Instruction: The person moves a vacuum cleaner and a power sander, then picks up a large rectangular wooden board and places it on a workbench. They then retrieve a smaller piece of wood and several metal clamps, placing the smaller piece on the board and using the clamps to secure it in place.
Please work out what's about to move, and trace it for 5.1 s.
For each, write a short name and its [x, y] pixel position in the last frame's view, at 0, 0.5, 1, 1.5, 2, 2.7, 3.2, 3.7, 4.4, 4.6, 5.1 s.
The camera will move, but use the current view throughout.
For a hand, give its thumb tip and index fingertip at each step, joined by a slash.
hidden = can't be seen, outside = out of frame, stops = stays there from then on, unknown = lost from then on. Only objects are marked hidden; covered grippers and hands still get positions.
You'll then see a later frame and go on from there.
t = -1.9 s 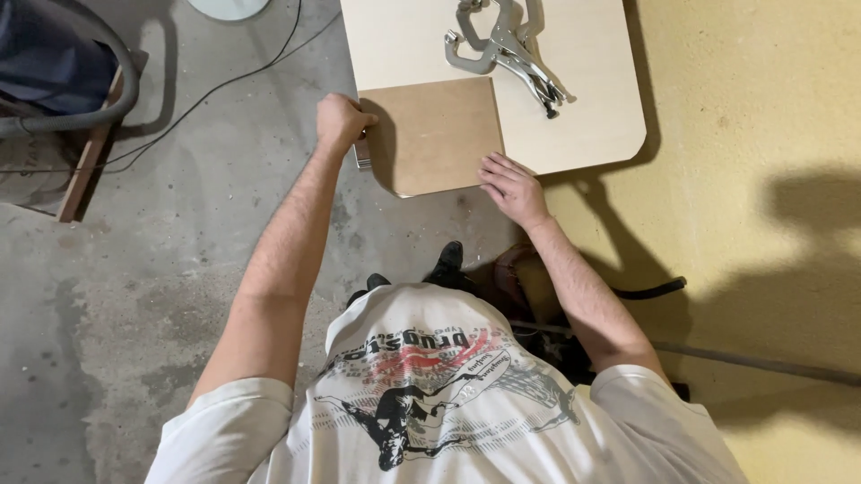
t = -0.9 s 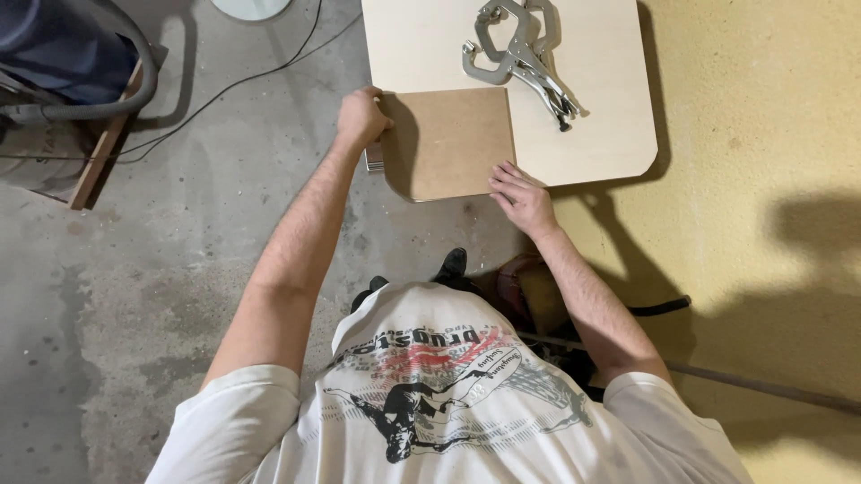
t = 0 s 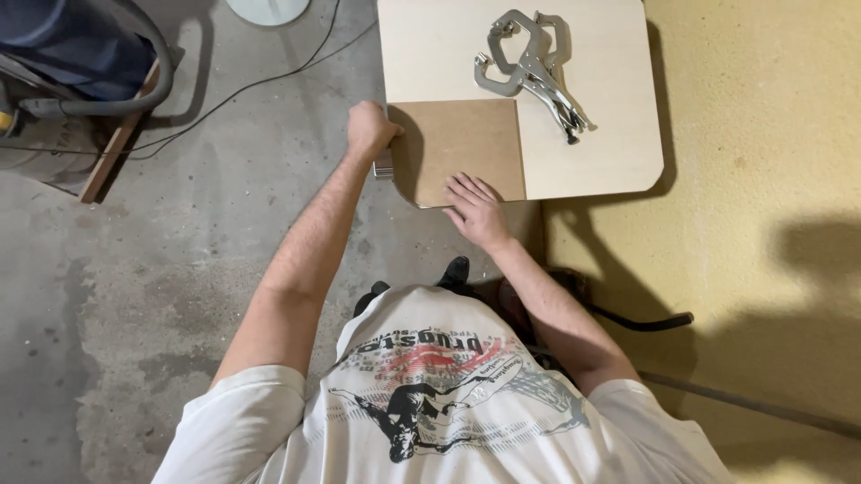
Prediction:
metal locking C-clamp: [530, 65] [530, 65] [530, 65] [530, 65] [530, 65] [530, 65] [530, 65] [530, 65] [543, 54] [578, 99] [520, 256]
left hand: [399, 131]/[385, 123] [396, 135]/[392, 141] [400, 138]/[390, 138] [399, 164]/[393, 161] [397, 162]/[392, 158] [397, 160]/[390, 155] [402, 157]/[415, 149] [438, 176]/[436, 146] [425, 182]/[435, 149] stops
right hand: [442, 209]/[442, 191] [441, 207]/[442, 191] [442, 207]/[442, 193] [442, 207]/[442, 193] [440, 208]/[441, 193] [441, 208]/[442, 194] [447, 207]/[443, 192] [450, 207]/[452, 205] [545, 108]/[564, 94] [534, 156]/[542, 159] [501, 280]/[497, 298]

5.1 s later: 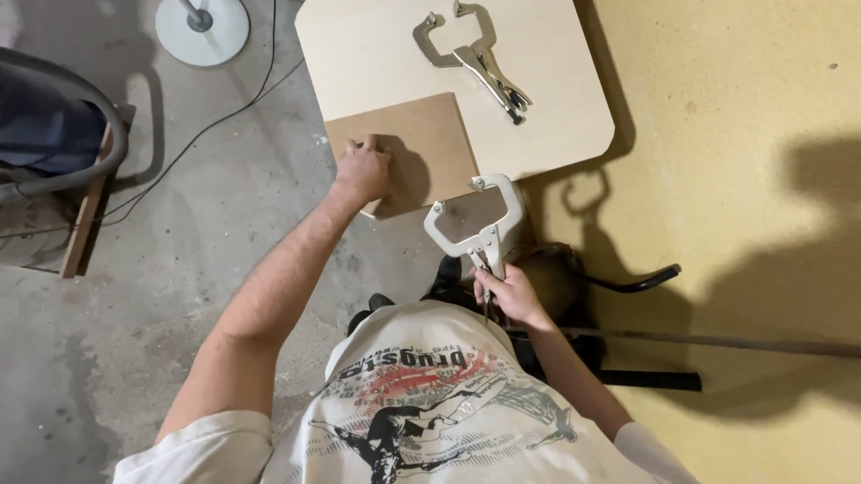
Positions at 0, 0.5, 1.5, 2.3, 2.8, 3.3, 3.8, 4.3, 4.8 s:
metal locking C-clamp: [486, 242] [419, 207] [349, 168] [360, 167] [371, 162] [362, 149] stops
left hand: [391, 191]/[388, 156] [461, 223]/[469, 234] [387, 182]/[393, 171] [406, 201]/[396, 158] [427, 220]/[416, 200] [418, 200]/[384, 217] stops
right hand: [475, 270]/[474, 289] [433, 254]/[435, 259] [447, 231]/[454, 219] [454, 217]/[461, 246] [467, 216]/[468, 250] [442, 233]/[450, 222] [464, 211]/[436, 245] [456, 222]/[437, 222] [444, 225]/[440, 238]

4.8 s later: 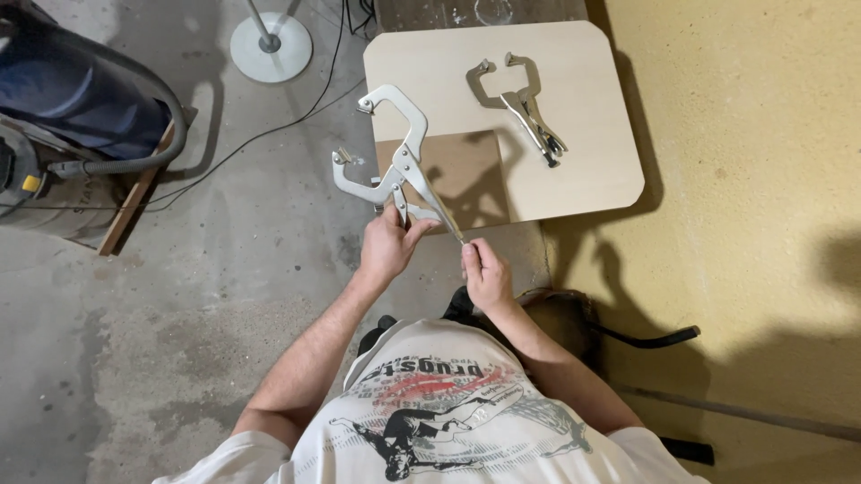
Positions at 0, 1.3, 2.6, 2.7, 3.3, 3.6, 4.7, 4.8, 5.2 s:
metal locking C-clamp: [402, 165] [506, 278] [494, 236] [494, 236] [491, 239] stops
left hand: [444, 222]/[406, 231] [461, 187]/[455, 177] [458, 179]/[460, 180] [455, 178]/[461, 179] [514, 261]/[496, 257] [514, 262]/[498, 263] stops
right hand: [466, 247]/[461, 260] [501, 304]/[510, 307] [487, 272]/[488, 265] [486, 273]/[491, 268] [490, 274]/[495, 257] [491, 268]/[501, 257] [498, 313]/[504, 321] [504, 315]/[505, 321] [478, 299]/[496, 276]

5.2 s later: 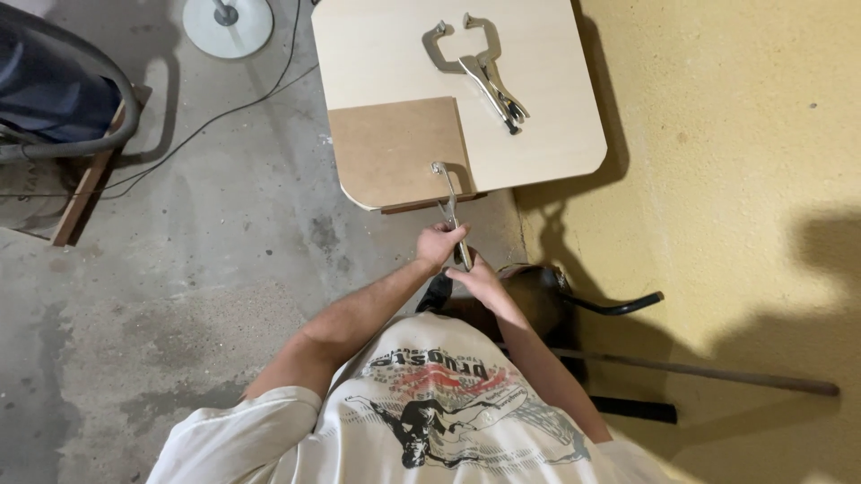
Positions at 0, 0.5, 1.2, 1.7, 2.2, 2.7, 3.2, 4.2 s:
left hand: [473, 230]/[461, 238] [474, 230]/[462, 236] [478, 247]/[467, 240] [474, 248]/[465, 242] [479, 249]/[465, 246] [475, 246]/[461, 248] stops
right hand: [438, 270]/[458, 247] [456, 266]/[457, 250] [450, 266]/[453, 254] [464, 291]/[467, 291] [464, 288]/[476, 283] [460, 287]/[467, 290] [461, 287]/[465, 287] [436, 273]/[460, 249]

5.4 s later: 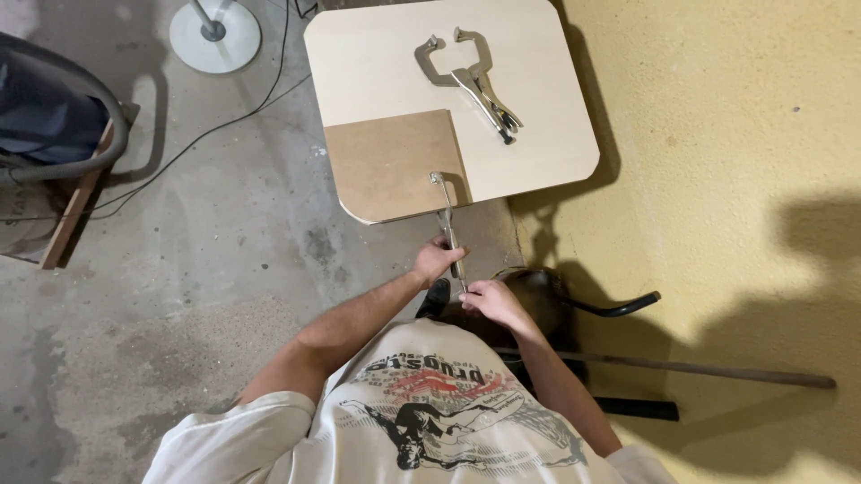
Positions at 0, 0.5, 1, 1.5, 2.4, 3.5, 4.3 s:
left hand: [470, 252]/[459, 249] [467, 252]/[458, 251] [467, 252]/[457, 254] [468, 250]/[456, 249] [428, 210]/[420, 199] [403, 224]/[359, 182] [367, 212]/[338, 195]
right hand: [459, 300]/[462, 297] [455, 296]/[469, 293] [456, 298]/[474, 296] [436, 280]/[449, 264] [446, 265]/[451, 259] stops

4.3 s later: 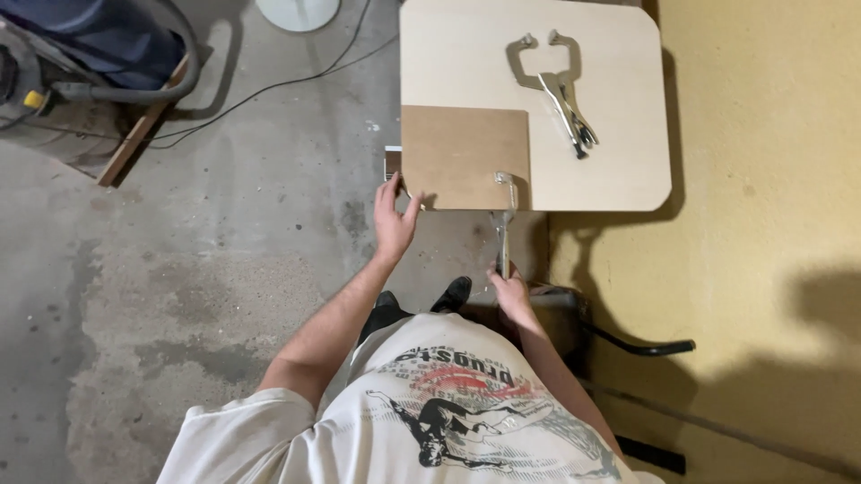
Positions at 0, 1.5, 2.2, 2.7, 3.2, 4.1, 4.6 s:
left hand: [421, 196]/[397, 175] [477, 214]/[488, 175] [490, 153]/[493, 139] [521, 156]/[526, 132] [522, 157]/[525, 131] [446, 211]/[446, 187] [443, 209]/[445, 189]

